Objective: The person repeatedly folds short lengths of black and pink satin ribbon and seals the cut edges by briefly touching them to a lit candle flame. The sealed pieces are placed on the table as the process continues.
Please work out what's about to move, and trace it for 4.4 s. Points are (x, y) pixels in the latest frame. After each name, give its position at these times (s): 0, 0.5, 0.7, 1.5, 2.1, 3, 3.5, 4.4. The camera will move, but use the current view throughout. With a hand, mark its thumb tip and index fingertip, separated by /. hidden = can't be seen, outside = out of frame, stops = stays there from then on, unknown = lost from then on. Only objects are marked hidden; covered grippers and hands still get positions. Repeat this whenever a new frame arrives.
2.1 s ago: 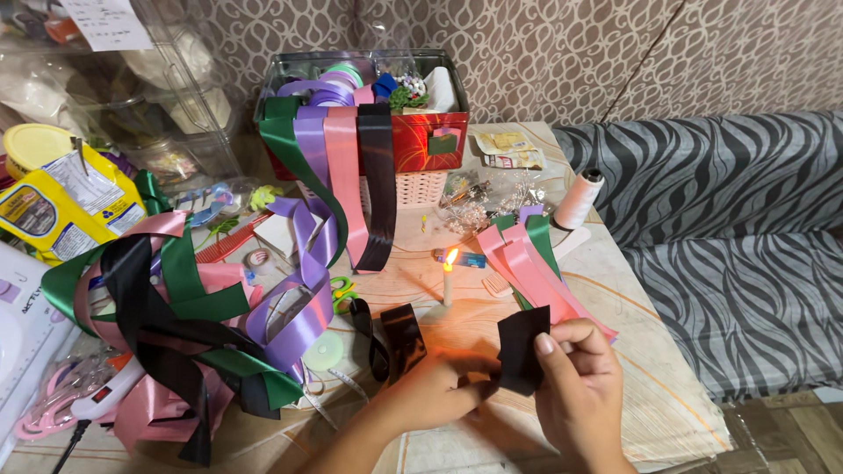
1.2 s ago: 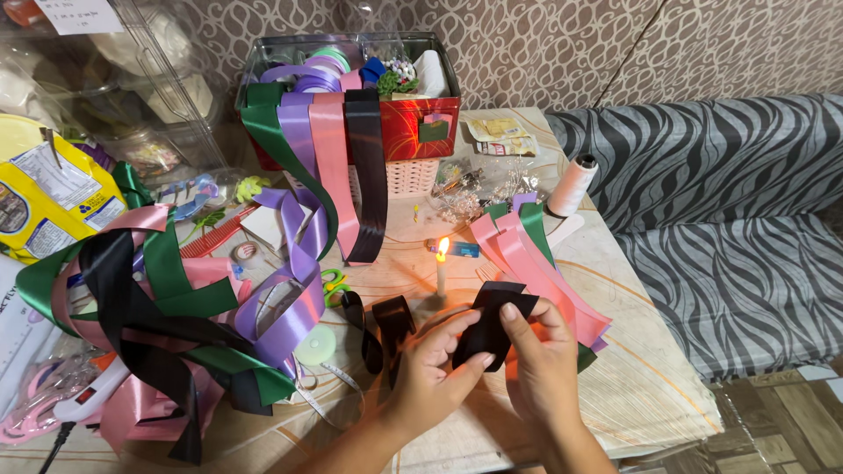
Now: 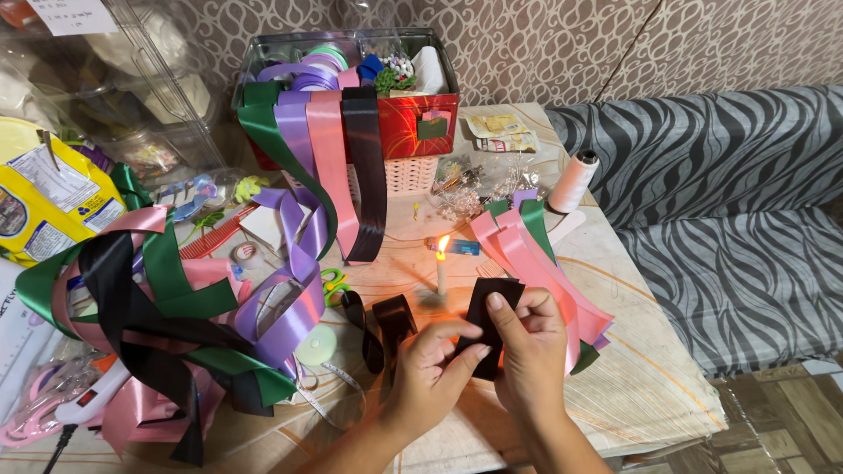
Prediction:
short black satin ribbon: (489, 325) (491, 314) (500, 315) (439, 347) (375, 346) (393, 339) (395, 343) (389, 350)
left hand: (482, 350)/(477, 330) (484, 363)/(496, 353) (490, 375)/(498, 364) (408, 393)/(421, 367) (422, 442)/(369, 352) (416, 414)/(388, 353) stops
right hand: (497, 300)/(512, 306) (505, 295)/(534, 264) (512, 294)/(542, 262) (450, 318)/(455, 292) (439, 374)/(432, 363) (431, 376)/(444, 369) (429, 382)/(436, 339) (427, 388)/(431, 345)

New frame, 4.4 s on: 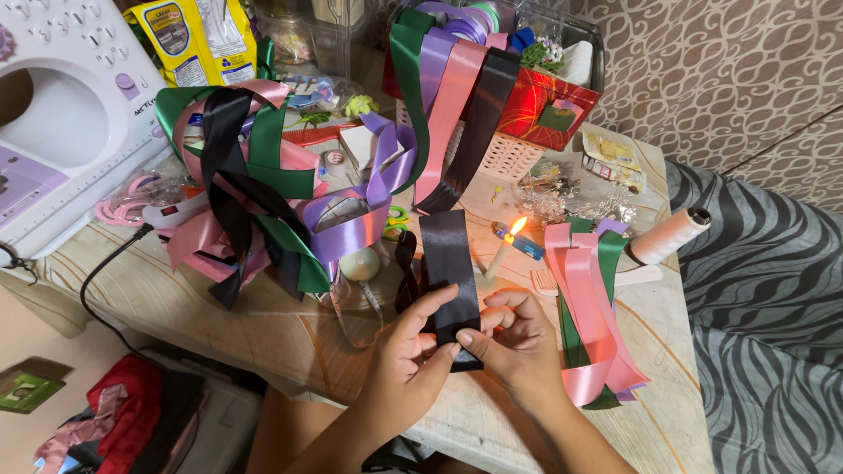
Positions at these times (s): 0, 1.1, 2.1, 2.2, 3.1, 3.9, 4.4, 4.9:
short black satin ribbon: (450, 287) (458, 337) (453, 327) (452, 324) (448, 322) (460, 326) (472, 311) (464, 254)
left hand: (453, 348)/(456, 289) (449, 359)/(472, 328) (448, 349)/(462, 306) (449, 345)/(459, 300) (445, 345)/(456, 299) (455, 349)/(473, 309) (468, 331)/(476, 295) (464, 270)/(472, 240)
right hand: (466, 338)/(486, 303) (479, 350)/(468, 333) (478, 346)/(503, 296) (472, 342)/(501, 289) (473, 348)/(493, 298) (479, 330)/(476, 333) (490, 316)/(483, 319) (491, 302)/(502, 307)

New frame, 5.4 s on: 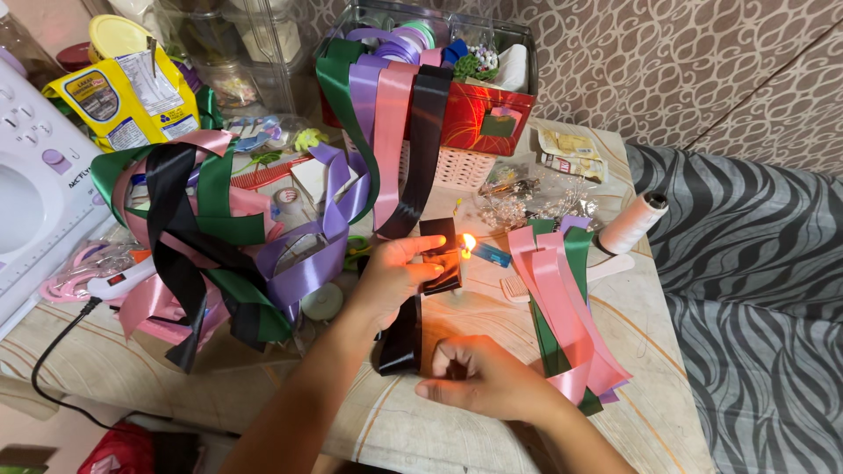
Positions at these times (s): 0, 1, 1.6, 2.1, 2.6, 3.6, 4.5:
short black satin ribbon: (440, 255) (446, 254) (444, 256) (414, 321) (418, 335) (430, 338) (412, 361)
left hand: (437, 271)/(445, 241) (445, 270)/(452, 238) (445, 271)/(452, 239) (411, 344)/(416, 310) (416, 356)/(423, 325) (427, 357)/(386, 316) (409, 364)/(402, 297)
right hand: (422, 391)/(445, 388) (421, 400)/(443, 392) (421, 400)/(443, 392) (461, 320)/(448, 314) (457, 327)/(441, 324) (440, 348)/(469, 283) (429, 369)/(425, 352)

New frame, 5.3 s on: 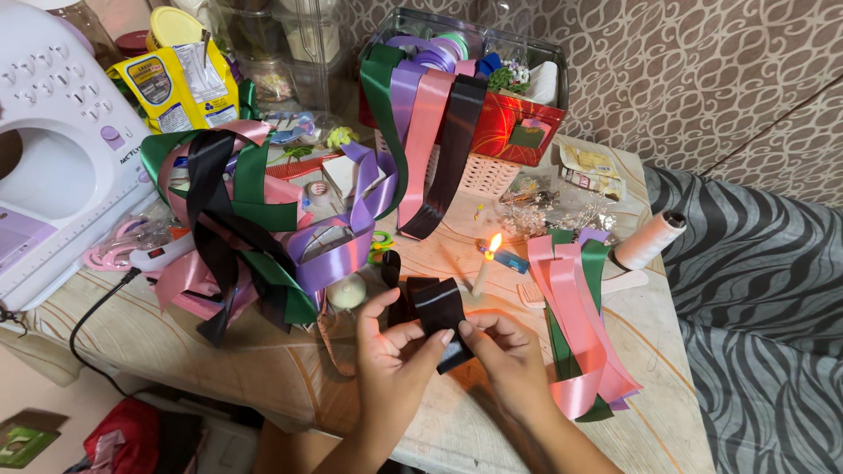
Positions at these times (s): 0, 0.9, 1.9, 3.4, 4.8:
short black satin ribbon: (444, 324) (443, 328) (465, 254) (468, 256) (423, 333)
left hand: (441, 336)/(402, 293) (444, 332)/(408, 286) (466, 250)/(441, 231) (470, 256)/(450, 234) (411, 341)/(381, 306)
right hand: (468, 329)/(462, 327) (470, 329)/(463, 327) (491, 305)/(495, 285) (502, 303)/(502, 286) (485, 355)/(579, 311)

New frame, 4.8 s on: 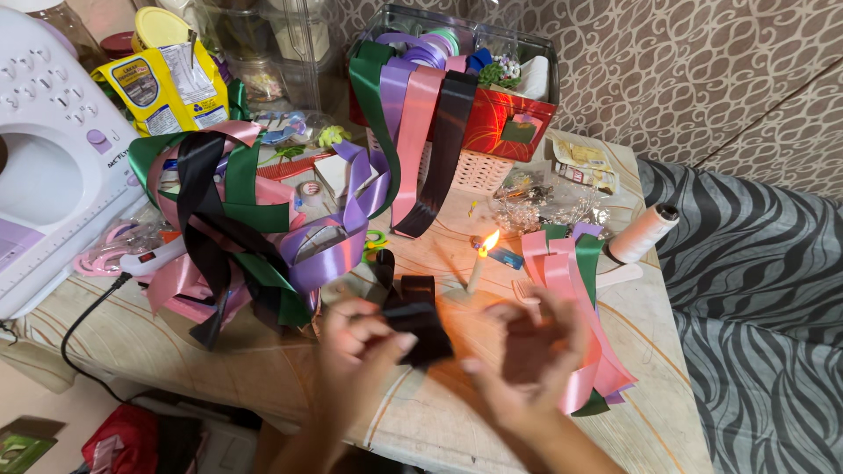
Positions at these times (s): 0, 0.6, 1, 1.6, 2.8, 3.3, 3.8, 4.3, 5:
short black satin ribbon: (418, 332) (406, 317) (402, 314) (397, 281) stops
short pink satin ribbon: (578, 316) (578, 316) (584, 343) (543, 372) (510, 302) (509, 300) (508, 293) (509, 286) (508, 305)
left hand: (405, 340)/(374, 306) (412, 313)/(399, 308) (420, 309)/(405, 296) (536, 387)/(520, 316) (429, 242)/(418, 237) (430, 236)/(418, 230) (428, 233)/(417, 230) stops
right hand: (478, 353)/(570, 306) (612, 261)/(628, 253) (551, 298)/(575, 282) (523, 342)/(533, 334) (520, 288)/(518, 286) (521, 283)/(519, 282) (528, 275)/(526, 274) (534, 269)/(531, 272) (522, 286)/(519, 285)

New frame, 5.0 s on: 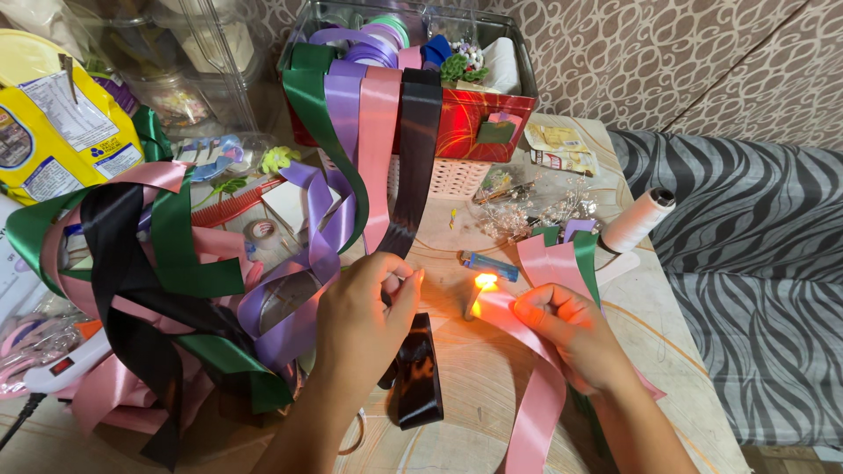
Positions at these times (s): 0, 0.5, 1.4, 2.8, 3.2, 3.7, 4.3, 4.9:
short pink satin ribbon: (547, 382) (538, 429) (571, 379) (555, 384) (568, 388) (551, 380) (554, 374) (557, 366)
left hand: (419, 277)/(404, 276) (465, 420)/(447, 363) (460, 454)/(455, 433) (511, 361)/(498, 355) (495, 369)/(473, 355) (458, 333)/(436, 324) (455, 332)/(442, 320) (456, 334)/(445, 321)
right hand: (528, 310)/(524, 308) (492, 398)/(486, 396) (665, 340)/(663, 321) (541, 344)/(535, 339) (524, 332)/(525, 330) (520, 313)/(517, 313) (529, 303)/(524, 303) (540, 290)/(535, 295)

